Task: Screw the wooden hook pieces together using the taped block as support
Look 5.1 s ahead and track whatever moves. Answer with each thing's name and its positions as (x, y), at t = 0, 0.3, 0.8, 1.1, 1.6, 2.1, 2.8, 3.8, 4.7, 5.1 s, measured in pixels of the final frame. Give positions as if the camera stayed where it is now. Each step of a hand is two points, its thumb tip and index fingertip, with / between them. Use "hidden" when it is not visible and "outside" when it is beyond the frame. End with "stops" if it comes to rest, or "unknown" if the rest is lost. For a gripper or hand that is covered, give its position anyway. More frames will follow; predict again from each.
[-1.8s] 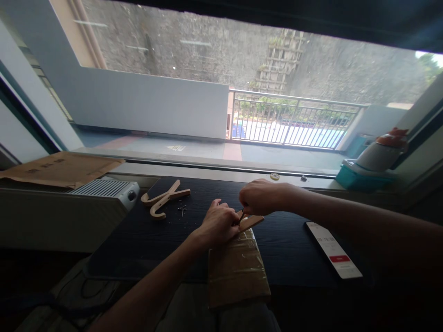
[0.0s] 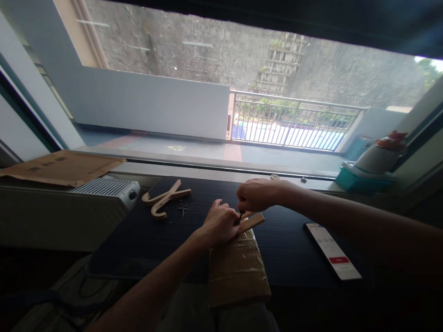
left hand: (241, 226)/(236, 232) (241, 225)/(236, 233) (240, 225)/(236, 233) (241, 225)/(237, 233) (240, 226)/(236, 232) (240, 225)/(237, 230) (240, 226)/(238, 232) (231, 234)/(238, 229) (236, 227)/(241, 224) (241, 226)/(237, 233)
right hand: (241, 209)/(247, 208) (247, 210)/(243, 210) (251, 210)/(243, 209) (244, 208)/(251, 208) (244, 209)/(239, 210) (243, 206)/(243, 206) (247, 213)/(244, 213) stops

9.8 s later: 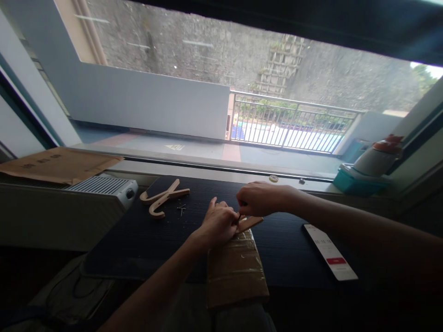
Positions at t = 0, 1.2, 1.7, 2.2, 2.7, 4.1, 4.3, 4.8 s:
small black-handled screwdriver: (240, 213) (240, 211) (243, 209) (263, 208) (261, 207) (239, 210) stops
right hand: (245, 214)/(247, 213) (241, 212)/(242, 212) (247, 212)/(245, 212) (263, 206)/(268, 209) (265, 208)/(262, 207) (240, 207)/(239, 206) stops

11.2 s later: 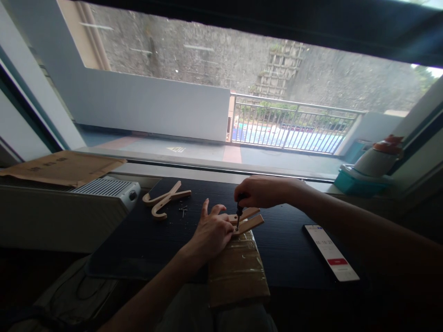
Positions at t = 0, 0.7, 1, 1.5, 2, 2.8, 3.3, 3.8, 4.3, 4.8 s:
left hand: (233, 231)/(237, 236) (233, 231)/(237, 235) (233, 232)/(236, 236) (234, 231)/(237, 235) (233, 231)/(238, 235) (227, 230)/(239, 222) (220, 236)/(213, 213) stops

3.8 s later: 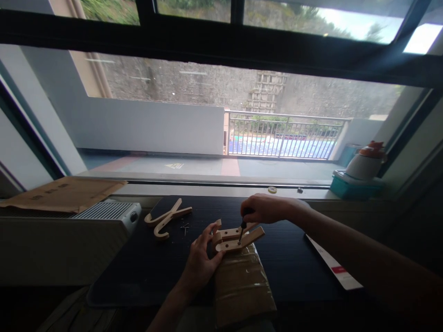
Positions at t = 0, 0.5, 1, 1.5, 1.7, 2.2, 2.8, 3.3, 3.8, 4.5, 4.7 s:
right hand: (245, 221)/(244, 221) (246, 218)/(239, 218) (242, 218)/(239, 217) (241, 213)/(239, 215) (240, 215)/(239, 215) (244, 216)/(241, 218) (243, 215)/(236, 216) (244, 218)/(236, 216) (239, 219)/(239, 217) (248, 226)/(245, 228) (247, 226)/(245, 228)

